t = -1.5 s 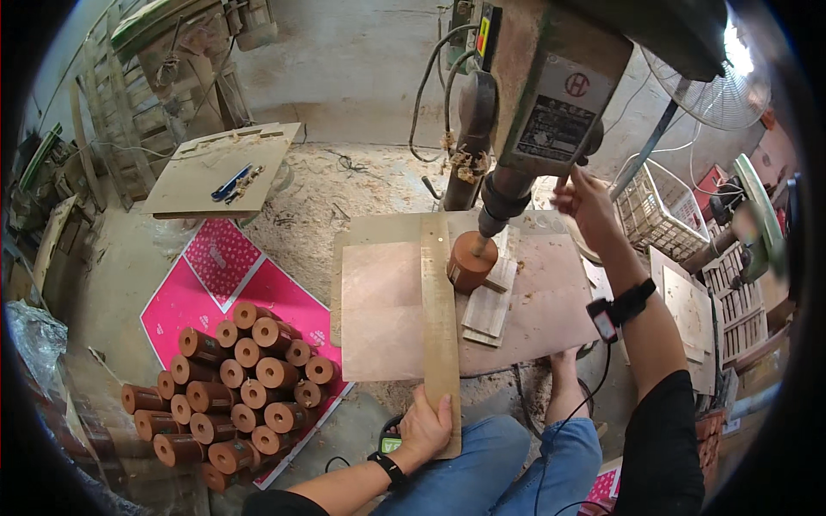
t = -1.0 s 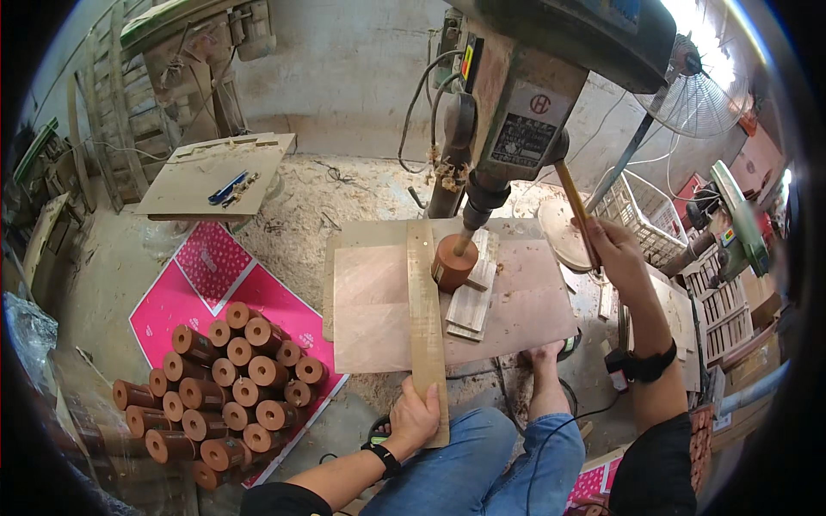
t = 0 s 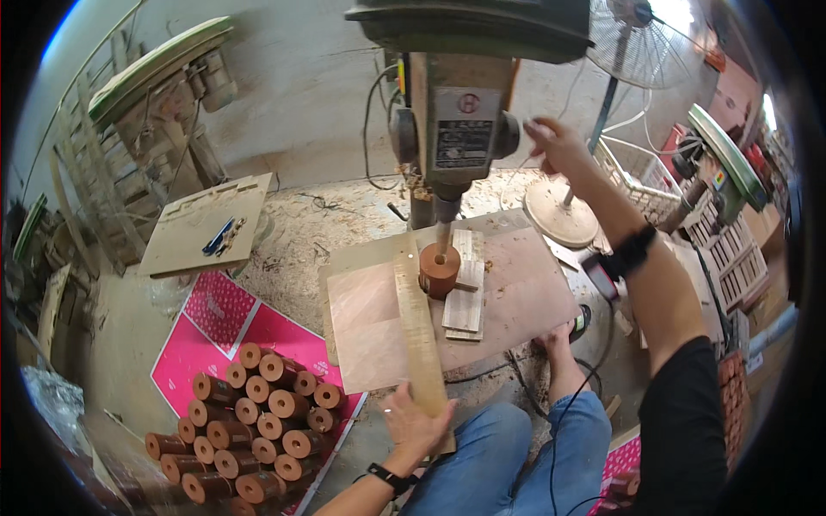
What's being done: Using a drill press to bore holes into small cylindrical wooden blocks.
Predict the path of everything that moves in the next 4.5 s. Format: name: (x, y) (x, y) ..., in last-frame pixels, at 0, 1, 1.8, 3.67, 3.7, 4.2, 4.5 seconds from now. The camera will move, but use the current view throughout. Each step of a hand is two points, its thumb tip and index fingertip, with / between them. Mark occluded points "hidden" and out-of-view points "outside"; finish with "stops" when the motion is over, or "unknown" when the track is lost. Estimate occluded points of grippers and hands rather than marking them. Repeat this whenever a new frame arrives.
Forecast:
brown wooden cylinder: (439, 270) (402, 270) (667, 514) hidden hidden hidden hidden
brown wooden cylinder: (303, 444) hidden hidden (281, 443) (285, 441) (336, 405) (404, 295)
long wooden clamping lever: (419, 341) (337, 294) stops
left hand: (449, 404)/(402, 383) (426, 287)/(417, 268) (537, 437)/(549, 404) (310, 453)/(284, 433) (312, 452)/(286, 431) (340, 419)/(305, 379) (420, 300)/(383, 270)
right hand: (525, 122)/(528, 125) (619, 440)/(616, 425) (661, 511)/(675, 512) (608, 421)/(608, 416) (605, 425)/(605, 420) (593, 435)/(594, 430) (595, 433)/(598, 427)

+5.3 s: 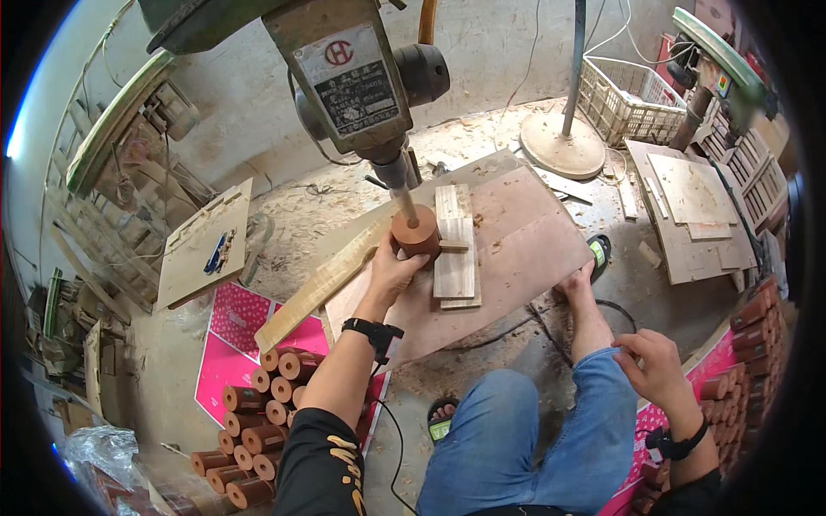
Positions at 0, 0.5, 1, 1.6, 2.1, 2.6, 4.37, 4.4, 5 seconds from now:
long wooden clamping lever: (324, 284) (324, 284) (324, 284) (335, 274) (422, 316) stops
drill press feed handle: (427, 21) (427, 21) (427, 21) (427, 21) (427, 21) (494, 10) outside outside (523, 106)
left hand: (428, 256)/(406, 224) (436, 251)/(400, 227) (436, 253)/(405, 230) (279, 315)/(265, 322) (445, 374)/(447, 388) (445, 370)/(438, 369) (448, 374)/(441, 378) stops
right hand: (619, 356)/(622, 347) (620, 320)/(621, 308) (620, 330)/(620, 317) (548, 141)/(542, 135) (453, 18)/(452, 27) outside outside outside (528, 87)/(514, 100)

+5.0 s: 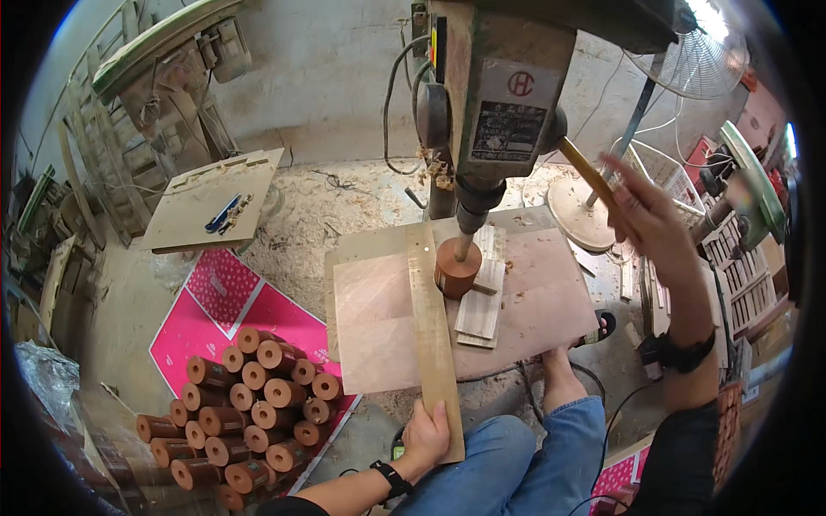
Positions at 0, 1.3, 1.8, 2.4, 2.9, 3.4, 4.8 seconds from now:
brown wooden cylinder: (457, 267) (457, 267) (539, 408) (580, 488) outside hidden hidden
brown wooden cylinder: (195, 473) hidden hidden hidden hidden (196, 479) (443, 273)
long wooden clamping lever: (432, 338) (348, 258) stops
drill press feed handle: (594, 181) (557, 66) stops
left hand: (443, 403)/(430, 405) (365, 261)/(353, 228) (435, 357)/(426, 304) (539, 476)/(564, 438) (381, 428)/(364, 397) (241, 468)/(221, 449) (445, 290)/(423, 245)
right hand: (625, 176)/(601, 179) (661, 470)/(662, 461) (579, 492)/(585, 468) (591, 514)/(625, 495) outside (629, 464)/(633, 457) (618, 455)/(621, 449)

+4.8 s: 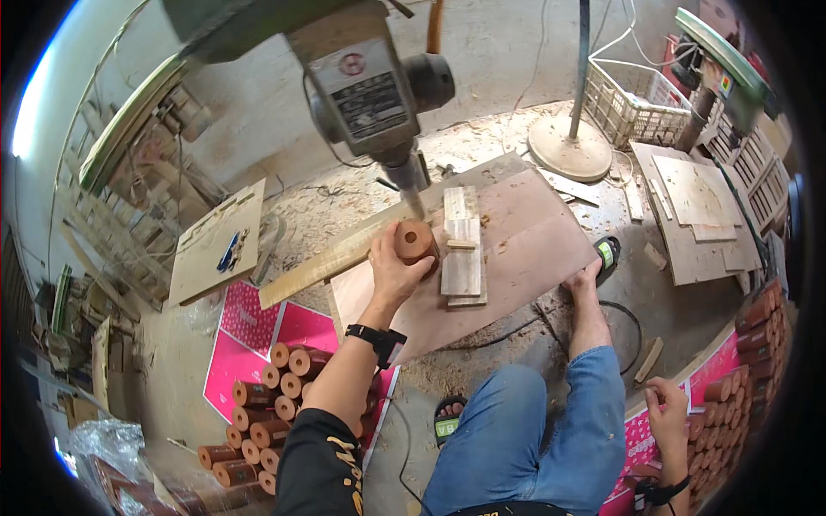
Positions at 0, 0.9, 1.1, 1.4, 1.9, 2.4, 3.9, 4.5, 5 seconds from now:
long wooden clamping lever: (333, 261) (333, 261) (335, 258) (341, 256) (397, 315) (435, 311) stops
drill press feed handle: (435, 26) (435, 26) (435, 26) (435, 26) (435, 26) hidden (464, 17) (512, 91) (498, 142)
left hand: (426, 260)/(394, 225) (309, 266)/(288, 248) (287, 298)/(270, 289) (285, 284)/(268, 274) (388, 390)/(387, 400) (455, 372)/(451, 372) (460, 372)/(452, 373) unknown
right hand: (651, 391)/(652, 383) (655, 382)/(658, 373) (679, 349)/(678, 339) (684, 285)/(683, 269) (609, 107)/(604, 103) outside/(458, 1) outside (529, 64)/(489, 68) (501, 167)/(504, 161)

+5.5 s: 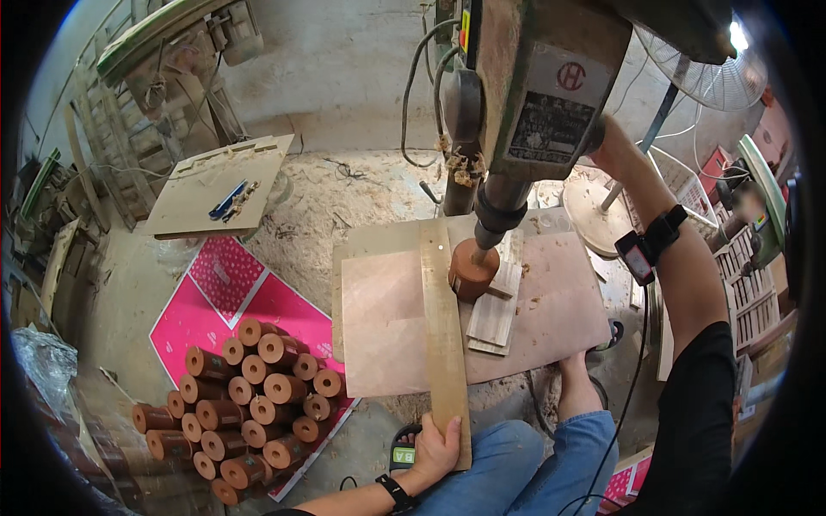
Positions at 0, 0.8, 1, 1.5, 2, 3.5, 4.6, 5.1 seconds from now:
brown wooden cylinder: (472, 270) (472, 270) (472, 270) (472, 270) (472, 270) (472, 269) (365, 469) outside
long wooden clamping lever: (443, 341) (444, 342) (441, 341) (442, 341) (444, 341) (358, 273) stops
drill press feed handle: (606, 168) (631, 79) (618, 56) (574, 164) (612, 206) (591, 65) stops
left hand: (459, 419)/(440, 415) (457, 416)/(439, 415) (456, 417)/(438, 417) (458, 418)/(439, 416) (458, 415)/(439, 414) (483, 295)/(450, 250) (322, 422)/(394, 433) (422, 480)/(479, 464)
right hand: (578, 111)/(566, 99) (678, 66)/(659, 43) (627, 41)/(633, 21) (576, 156)/(559, 164) (627, 234)/(618, 224) (667, 455)/(671, 441) outside/(461, 494) outside/(536, 489)

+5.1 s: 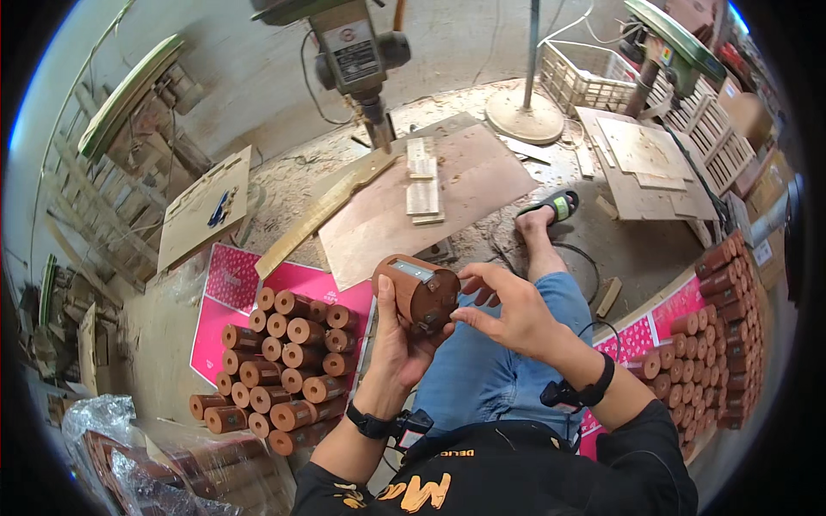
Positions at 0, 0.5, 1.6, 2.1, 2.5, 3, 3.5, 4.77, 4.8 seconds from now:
brown wooden cylinder: (417, 293) (527, 275) (701, 398) (623, 481) (625, 481) hidden hidden hidden hidden
brown wooden cylinder: (226, 419) (226, 419) hidden hidden hidden hidden hidden (232, 380) (242, 364)
left hand: (371, 281)/(426, 280) (516, 302)/(482, 253) (518, 315)/(518, 285) (494, 291)/(489, 270) (467, 294)/(456, 271) (364, 334)/(348, 319) (286, 364)/(268, 353) (240, 378)/(215, 373) (250, 366)/(225, 357)
right hand: (458, 316)/(466, 274) (541, 288)/(543, 239) (689, 396)/(702, 399) (616, 471)/(625, 484) (613, 471)/(630, 483) (666, 440)/(669, 441) (570, 304)/(571, 294) (578, 292)/(577, 284) (575, 291)/(573, 283)

